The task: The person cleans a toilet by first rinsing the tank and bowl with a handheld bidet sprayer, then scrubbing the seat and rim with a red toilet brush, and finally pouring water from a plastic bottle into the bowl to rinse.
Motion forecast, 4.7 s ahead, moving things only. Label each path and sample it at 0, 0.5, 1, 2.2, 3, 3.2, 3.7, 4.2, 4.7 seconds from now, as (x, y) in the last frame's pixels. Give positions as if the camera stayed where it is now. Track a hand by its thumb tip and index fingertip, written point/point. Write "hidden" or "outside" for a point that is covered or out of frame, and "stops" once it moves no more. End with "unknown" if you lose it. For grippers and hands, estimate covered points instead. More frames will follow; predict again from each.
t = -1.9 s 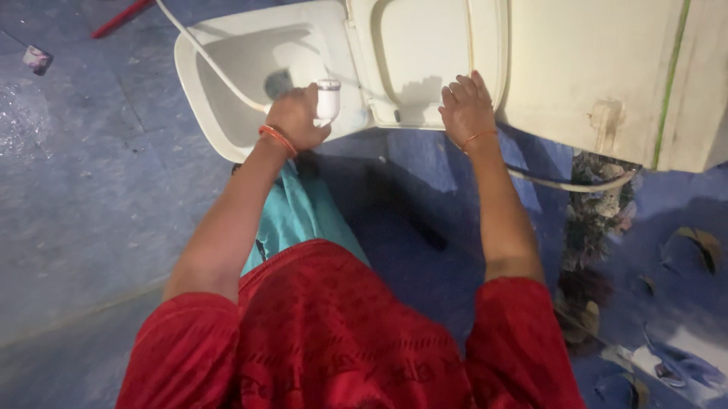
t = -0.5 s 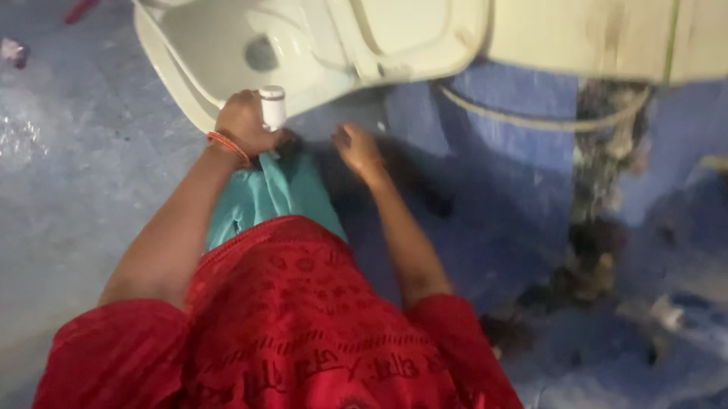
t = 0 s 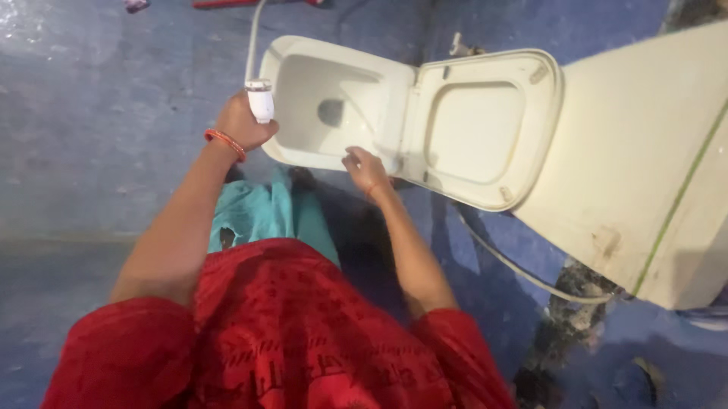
white handheld bidet sprayer: (260, 102) (66, 6) outside outside outside hidden hidden hidden hidden
red toilet brush: (245, 2) (245, 2) (245, 2) (245, 2) (245, 2) (245, 2) (245, 2) (276, 14) (272, 96)
left hand: (271, 120)/(262, 103) (186, 66)/(179, 33) (222, 35)/outside outside outside outside outside (101, 31)/(95, 24) (116, 109)/(118, 98)
right hand: (343, 158)/(348, 149) (188, 99)/(203, 59) (217, 10)/outside outside unknown

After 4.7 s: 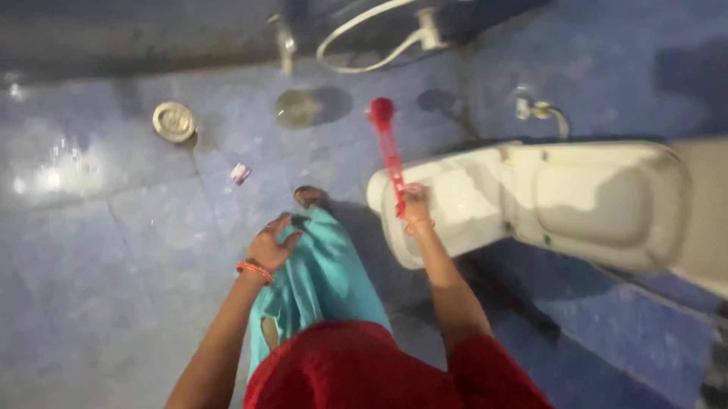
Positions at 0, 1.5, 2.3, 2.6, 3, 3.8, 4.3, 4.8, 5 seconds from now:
red toilet brush: (389, 150) (557, 43) (684, 26) (717, 4) outside (706, 3) outside (575, 38) (562, 33)
left hand: (298, 233)/(286, 217) (648, 20)/outside (702, 49)/(720, 12) outside outside outside outside (622, 15)/(611, 1) (627, 5)/outside
right hand: (404, 185)/(403, 184) (679, 148)/(671, 134) outside outside outside outside outside outside outside

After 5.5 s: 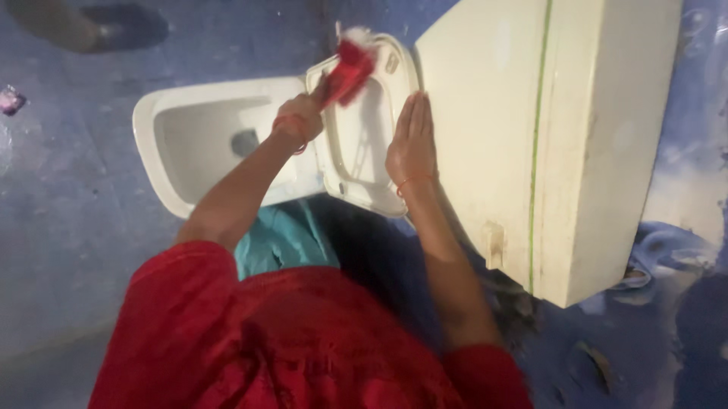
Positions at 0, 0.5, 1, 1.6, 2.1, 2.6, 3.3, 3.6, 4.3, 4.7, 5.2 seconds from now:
red toilet brush: (313, 105) (319, 113) (317, 117) (304, 124) (283, 159) (290, 136) (323, 166) (330, 165) (343, 147) (339, 161) (319, 163)
white toilet seat: (364, 125) (364, 125) (364, 125) (364, 125) (364, 125) (364, 125) (364, 125) (364, 125) (364, 125) (364, 125) (332, 141)
left hand: (314, 114)/(322, 76) (316, 125)/(321, 86) (318, 121)/(327, 85) (300, 135)/(311, 101) (282, 171)/(296, 141) (291, 145)/(295, 120) (340, 142)/(355, 100) (347, 150)/(356, 104) (334, 165)/(357, 121) (331, 184)/(353, 138) (333, 95)/(316, 72)
right hand: (405, 138)/(415, 101) (399, 141)/(412, 103) (390, 139)/(414, 98) (395, 131)/(421, 92) (387, 127)/(413, 84) (398, 133)/(422, 88) (397, 173)/(419, 130) (395, 189)/(419, 154) (393, 188)/(417, 153) (388, 175)/(417, 148) (327, 204)/(332, 180)

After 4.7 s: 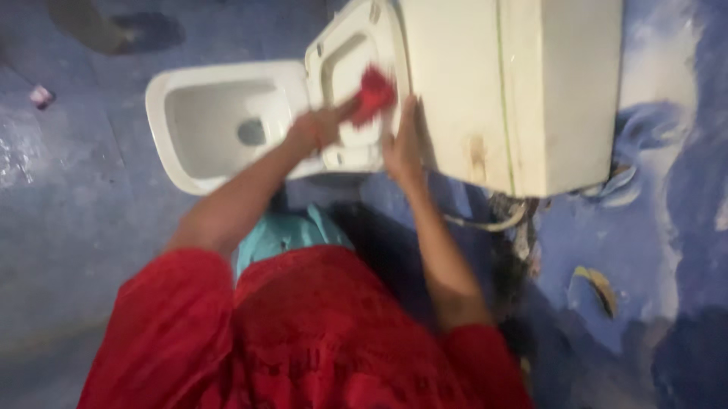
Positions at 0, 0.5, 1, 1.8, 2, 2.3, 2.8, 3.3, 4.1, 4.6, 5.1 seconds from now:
red toilet brush: (341, 116) (326, 122) (467, 158) (476, 173) (442, 172) (448, 177) (403, 175) (425, 181) (387, 191) (402, 184) (521, 197)
white toilet seat: (357, 86) (337, 100) (416, 120) stops
left hand: (335, 138)/(354, 93) (333, 58)/(317, 38) (357, 154)/(351, 134) (277, 179)/(265, 160) (280, 176)/(269, 159) (273, 170)/(260, 155) (271, 173)/(257, 157) (298, 167)/(285, 149) (301, 182)/(286, 162) (313, 183)/(301, 164) (355, 178)/(345, 160)
right hand: (387, 127)/(413, 98) (332, 153)/(336, 133) (447, 182)/(435, 146) (458, 178)/(460, 175) (425, 169)/(428, 169) (437, 179)/(437, 177) (399, 167)/(400, 165) (417, 166)/(418, 164) (408, 177)/(408, 173) (412, 176)/(416, 177) (513, 192)/(514, 178)

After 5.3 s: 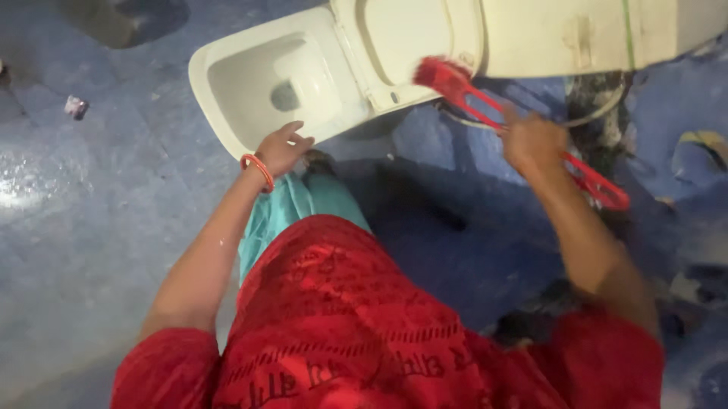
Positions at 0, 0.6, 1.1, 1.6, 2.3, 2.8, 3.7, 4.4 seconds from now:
red toilet brush: (518, 131) (353, 80) (257, 95) (146, 109) outside stops
clear plastic bottle: (100, 20) (100, 20) (100, 20) (100, 20) outside (11, 29) (316, 46) (301, 201)
left hand: (313, 140)/(301, 122) (201, 175)/(186, 165) (63, 195)/(51, 186) outside outside outside (124, 136)/(115, 123) (122, 149)/(112, 136)
right hand: (501, 132)/(509, 109) (357, 110)/(365, 98) (232, 124)/(230, 111) (86, 120)/(91, 118) (6, 30)/outside (28, 46)/(19, 43) (317, 3)/(328, 12) (308, 165)/(315, 166)

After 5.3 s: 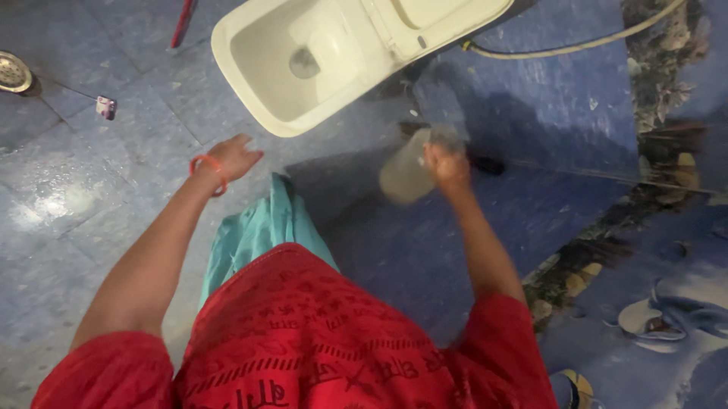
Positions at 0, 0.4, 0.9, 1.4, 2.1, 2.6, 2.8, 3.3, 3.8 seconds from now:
clear plastic bottle: (417, 166) (403, 149) (432, 57) (360, 208) (320, 154) (392, 242) (359, 278) (409, 233) (420, 175)
left hand: (262, 154)/(248, 139) (243, 150)/(227, 137) (240, 150)/(225, 137) (266, 164)/(255, 152) (284, 91)/(265, 66) (287, 169)/(274, 157) (307, 191)/(302, 179) (342, 177)/(332, 168) (202, 183)/(188, 179)
right hand: (426, 148)/(435, 158) (401, 106)/(406, 104) (461, 51)/(462, 47) (359, 180)/(361, 176) (331, 110)/(339, 104) (397, 219)/(400, 208) (344, 232)/(348, 228) (381, 186)/(386, 186) (434, 174)/(438, 174)

